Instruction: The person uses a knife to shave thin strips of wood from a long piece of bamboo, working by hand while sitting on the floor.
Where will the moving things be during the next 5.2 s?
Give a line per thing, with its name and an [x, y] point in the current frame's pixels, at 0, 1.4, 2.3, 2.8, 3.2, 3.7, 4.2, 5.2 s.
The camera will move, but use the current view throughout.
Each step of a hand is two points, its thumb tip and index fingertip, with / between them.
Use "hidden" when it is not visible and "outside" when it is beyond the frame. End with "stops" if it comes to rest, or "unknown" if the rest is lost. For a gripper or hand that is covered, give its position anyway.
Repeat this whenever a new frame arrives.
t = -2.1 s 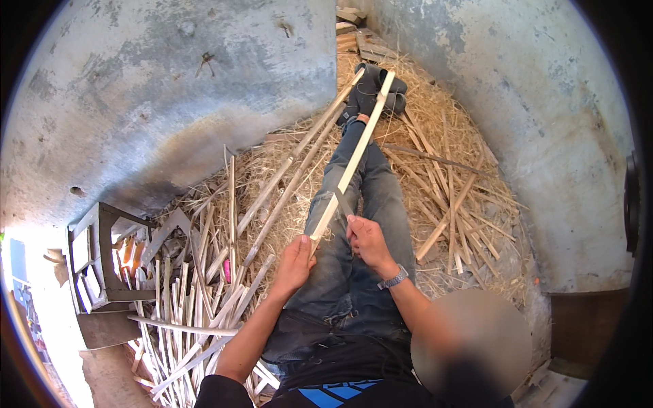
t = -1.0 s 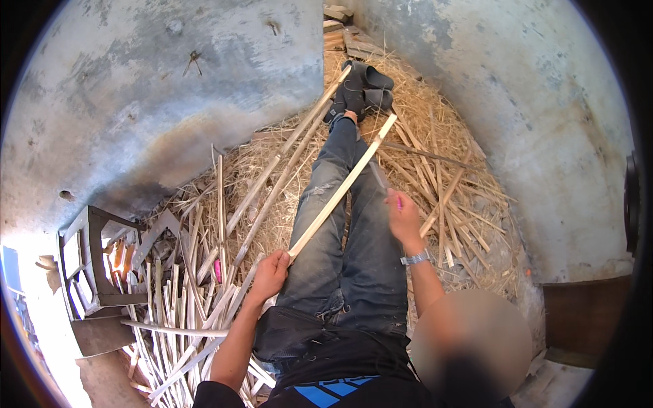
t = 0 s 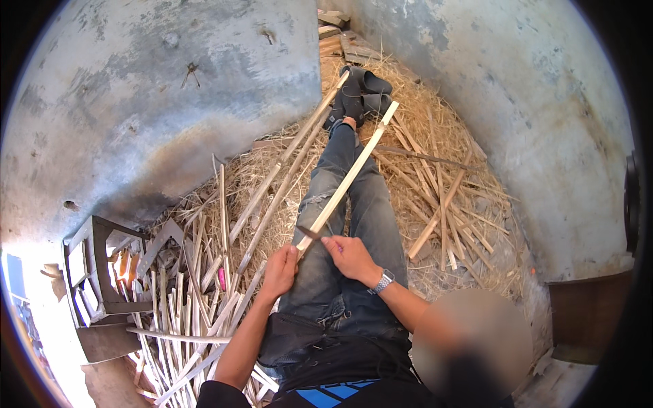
flat bamboo strip: [345, 184] [345, 182] [354, 139] [343, 131] [331, 184] [313, 190] [323, 201] [301, 196]
knife with pink handle: [318, 238] [320, 232] [352, 180] [346, 180] [329, 220] [310, 219] [341, 181] [312, 190]
left hand: [295, 247]/[296, 260] [301, 223]/[300, 238] [319, 245]/[314, 231] [305, 228]/[310, 219] [296, 244]/[303, 249] [282, 252]/[289, 256] [289, 255]/[293, 260] [272, 263]/[269, 260]
right hand: [327, 236]/[337, 250] [326, 236]/[332, 242] [339, 187]/[343, 196] [345, 192]/[341, 206] [335, 225]/[339, 236] [310, 225]/[326, 229] [338, 188]/[350, 198] [313, 196]/[329, 203]

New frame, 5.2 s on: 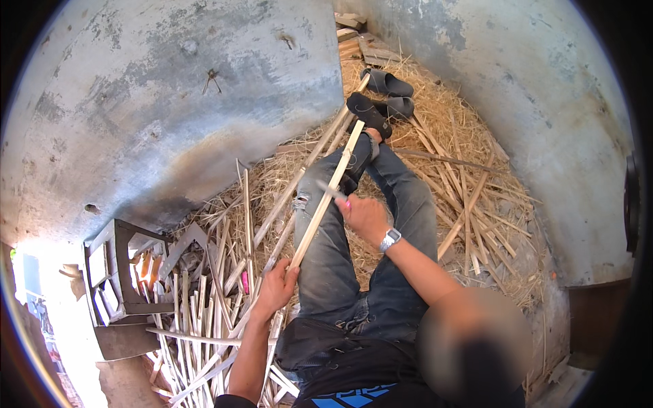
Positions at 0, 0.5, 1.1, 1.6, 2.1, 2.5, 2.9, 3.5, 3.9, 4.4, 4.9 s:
flat bamboo strip: [325, 201] [335, 206] [334, 216] [329, 221] [330, 218] [333, 223] [334, 233] [334, 237] [336, 223] [337, 224] [319, 225]
knife with pink handle: [337, 195] [350, 201] [340, 230] [331, 243] [365, 179] [372, 177] [332, 236] [368, 184] [383, 174] [389, 159] [430, 137]
left hand: [296, 268]/[294, 265] [306, 271]/[302, 267] [304, 271]/[312, 280] [302, 275]/[312, 282] [299, 282]/[310, 288] [303, 278]/[313, 283] [305, 276]/[316, 281] [304, 277]/[319, 283] [300, 287]/[306, 291] [299, 288]/[298, 288] [291, 291]/[290, 291]
right hand: [337, 201]/[353, 208] [346, 205]/[361, 214] [339, 231]/[355, 235] [333, 239]/[352, 239] [367, 183]/[378, 203] [377, 179]/[382, 202] [334, 237]/[354, 245] [370, 189]/[384, 203] [367, 187]/[383, 190] [379, 167]/[386, 175] [420, 140]/[423, 144]

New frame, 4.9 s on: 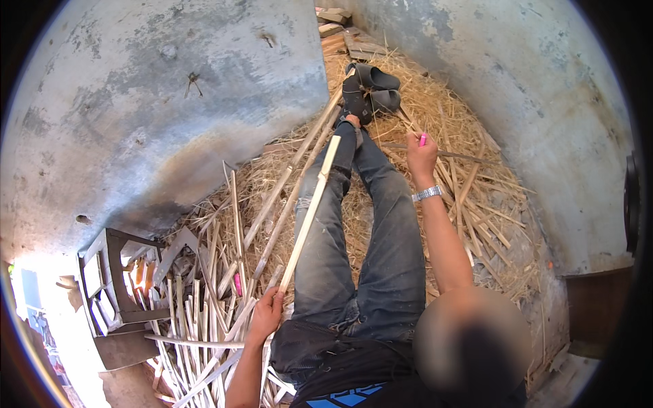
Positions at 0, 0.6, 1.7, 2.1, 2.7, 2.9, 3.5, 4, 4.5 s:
flat bamboo strip: [306, 224] [328, 218] [282, 194] [327, 247] [335, 220] [332, 220] [330, 231] [332, 236] [331, 238]
knife with pink handle: [416, 131] [357, 193] [377, 230] [373, 226] [322, 247] [313, 251] [371, 184] [333, 241] [331, 249]
left hand: [281, 292]/[281, 292] [293, 282]/[291, 280] [275, 223]/[263, 204] [297, 262]/[289, 262] [310, 254]/[308, 255] [303, 263]/[301, 263] [299, 272]/[297, 271] [306, 274]/[305, 271] [306, 274]/[305, 272]
right hand: [407, 135]/[410, 138] [344, 203]/[347, 211] [371, 239]/[369, 235] [378, 231]/[379, 232] [322, 255]/[337, 257] [316, 259]/[333, 258] [366, 196]/[381, 205] [335, 245]/[352, 249] [333, 249]/[350, 252]

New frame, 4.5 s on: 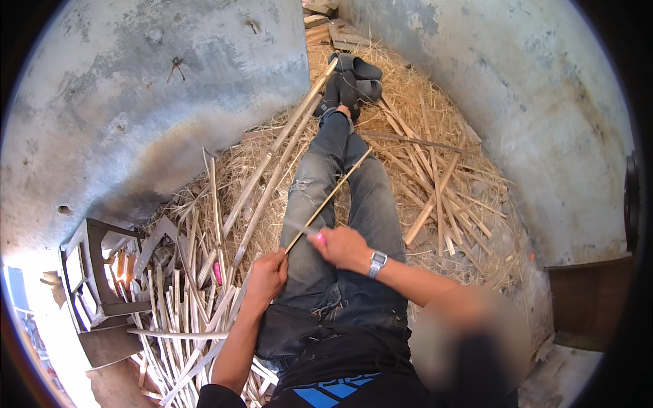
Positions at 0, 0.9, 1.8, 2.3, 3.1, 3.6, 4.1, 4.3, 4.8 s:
flat bamboo strip: [310, 221] [302, 221] [302, 218] [302, 219] [305, 217] [304, 221] [297, 224] [303, 233] [287, 239]
knife with pink handle: [310, 233] [358, 170] [375, 122] [355, 151] [372, 146] [357, 156] [344, 171] [399, 145] [346, 174]
left hand: [285, 259]/[284, 256] [279, 264]/[278, 260] [278, 262]/[276, 254] [277, 261]/[276, 254] [279, 261]/[277, 254] [277, 264]/[277, 257] [272, 268]/[272, 261] [268, 275]/[269, 269] [259, 285]/[258, 280]
right hand: [313, 232]/[330, 237] [360, 172]/[374, 182] [364, 133]/[365, 136] [349, 163]/[352, 156] [374, 147]/[380, 165] [355, 164]/[369, 176] [351, 171]/[365, 181] [399, 145]/[405, 164] [348, 176]/[359, 190]

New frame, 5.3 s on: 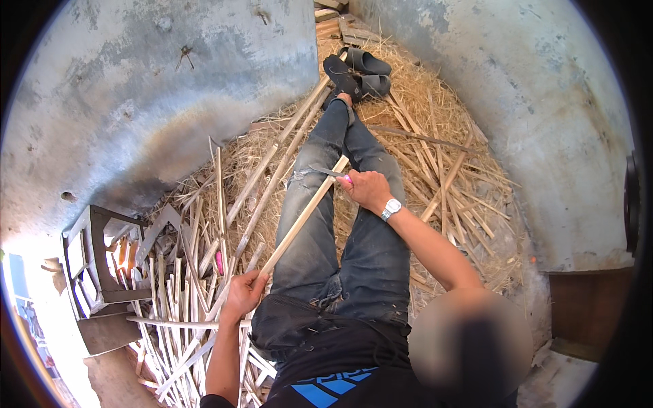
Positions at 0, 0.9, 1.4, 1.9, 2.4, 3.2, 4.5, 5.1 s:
flat bamboo strip: [292, 234] [289, 234] [271, 247] [272, 251] [273, 253] [279, 249] stops
knife with pink handle: [337, 175] [352, 148] [337, 187] [341, 188] [353, 165] [329, 193] [330, 177] [324, 186]
left hand: [265, 276]/[263, 283] [258, 278]/[254, 286] [277, 248]/[269, 251] [278, 255]/[268, 261] [279, 256]/[270, 263] [287, 248]/[278, 255] [286, 245]/[280, 261] [285, 245]/[278, 261]
right hand: [340, 179]/[357, 184] [338, 168]/[355, 174] [339, 189]/[350, 204] [345, 189]/[359, 200] [362, 171]/[358, 181] [334, 198]/[332, 185] [336, 186]/[334, 172] [332, 199]/[327, 185]

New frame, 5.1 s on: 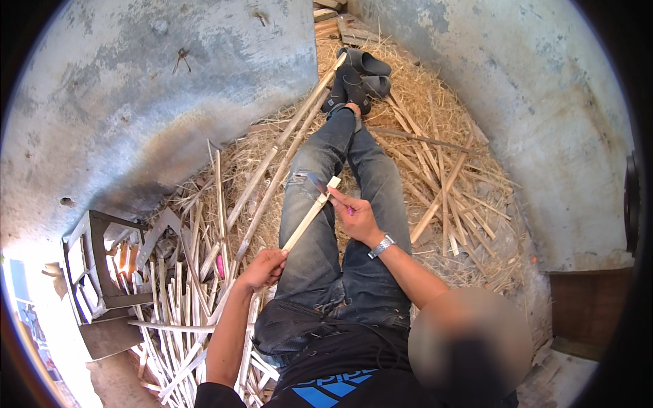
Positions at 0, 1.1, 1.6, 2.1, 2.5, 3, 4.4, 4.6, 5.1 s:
knife with pink handle: [325, 191] [322, 189] [327, 201] [351, 183] [330, 171] [316, 182] [331, 181] [325, 188] [317, 189]
right hand: [333, 204]/[328, 190] [321, 196]/[330, 201] [331, 210]/[340, 210] [336, 194]/[348, 206] [334, 173]/[344, 187] [322, 186]/[330, 202] [330, 187]/[340, 199] [325, 193]/[335, 203] [318, 195]/[327, 200]

